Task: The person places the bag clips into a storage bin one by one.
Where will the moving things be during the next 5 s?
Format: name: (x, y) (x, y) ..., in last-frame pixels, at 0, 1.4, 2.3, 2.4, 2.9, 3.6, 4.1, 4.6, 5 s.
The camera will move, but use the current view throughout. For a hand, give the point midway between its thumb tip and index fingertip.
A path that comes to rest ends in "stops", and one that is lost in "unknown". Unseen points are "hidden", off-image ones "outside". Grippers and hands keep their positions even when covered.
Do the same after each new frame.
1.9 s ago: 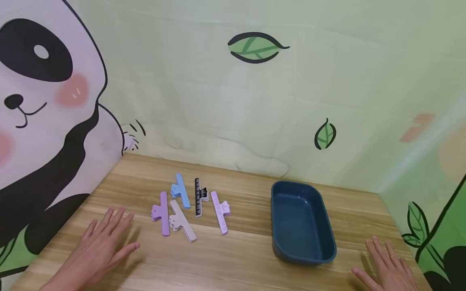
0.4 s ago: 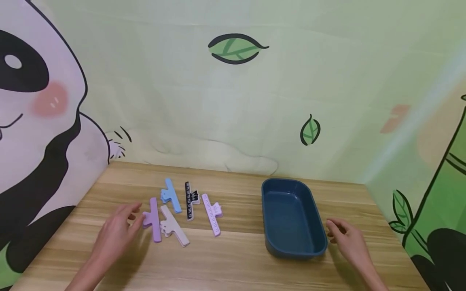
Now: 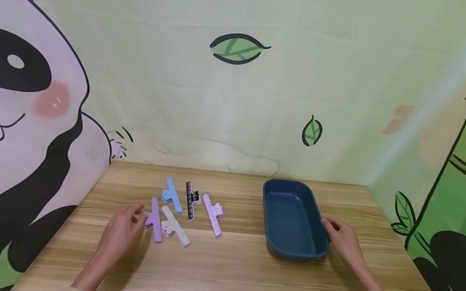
purple bag clip: (155, 220) (155, 220) (155, 220) (155, 219) (155, 220) (154, 210) (155, 204) (159, 199) (164, 196)
left hand: (150, 205) (152, 209) (154, 211) (155, 211) (157, 210) (159, 197) (161, 191) (165, 186) (170, 184)

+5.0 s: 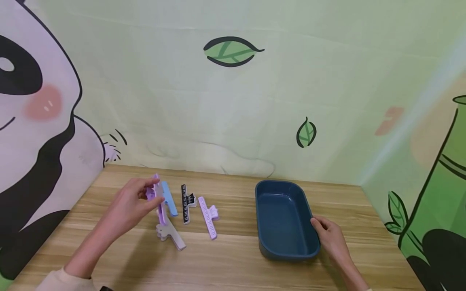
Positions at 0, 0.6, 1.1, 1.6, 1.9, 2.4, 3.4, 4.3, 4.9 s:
purple bag clip: (159, 199) (165, 199) (179, 198) (196, 198) (207, 199) (227, 198) (262, 205) (289, 214) (297, 218)
left hand: (164, 186) (171, 186) (184, 186) (200, 187) (211, 187) (229, 186) (262, 193) (286, 201) (293, 206)

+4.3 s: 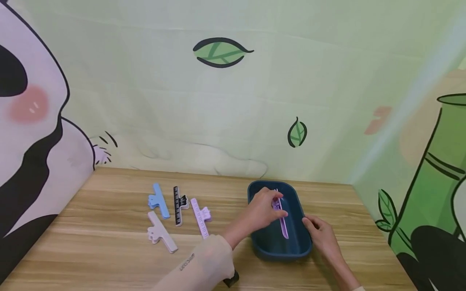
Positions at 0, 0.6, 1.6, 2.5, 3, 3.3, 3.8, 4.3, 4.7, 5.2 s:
purple bag clip: (281, 213) (289, 218) (288, 222) (286, 225) stops
left hand: (278, 200) (286, 206) (284, 210) (282, 213) (282, 211) (281, 207) (278, 200) (262, 196) (245, 193) (226, 191)

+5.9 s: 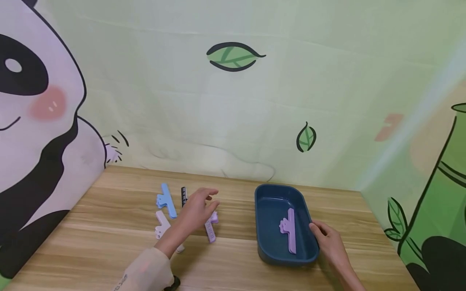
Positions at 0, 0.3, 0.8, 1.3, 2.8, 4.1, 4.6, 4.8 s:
light lavender bag clip with lettering: (209, 225) (209, 225) (209, 225) (212, 222) (217, 221) (214, 197) (213, 196) (217, 196)
left hand: (217, 193) (216, 196) (215, 201) (216, 207) (217, 205) (210, 179) stops

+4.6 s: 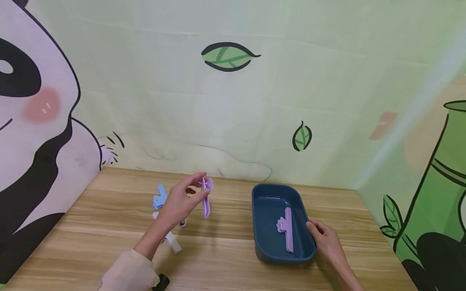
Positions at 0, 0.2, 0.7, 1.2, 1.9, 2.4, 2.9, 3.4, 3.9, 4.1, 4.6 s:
light lavender bag clip with lettering: (207, 196) (209, 197) (223, 197) (238, 201) (259, 204) (272, 210) (281, 215) (284, 219) (287, 221) (288, 222) (291, 230)
left hand: (207, 179) (210, 179) (224, 181) (238, 184) (259, 190) (272, 196) (281, 203) (284, 206) (287, 209) (288, 210) (290, 212)

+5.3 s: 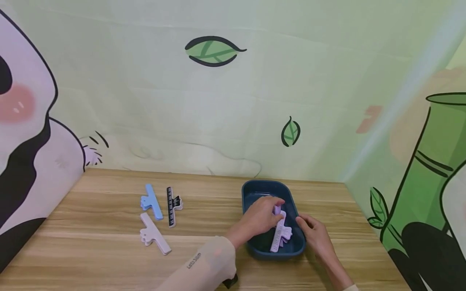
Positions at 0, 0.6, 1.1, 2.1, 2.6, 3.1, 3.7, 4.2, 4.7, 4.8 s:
left hand: (277, 204) (268, 197) (253, 195) (216, 190) (195, 188) (178, 186) (177, 185) (179, 188) (180, 191) (181, 192)

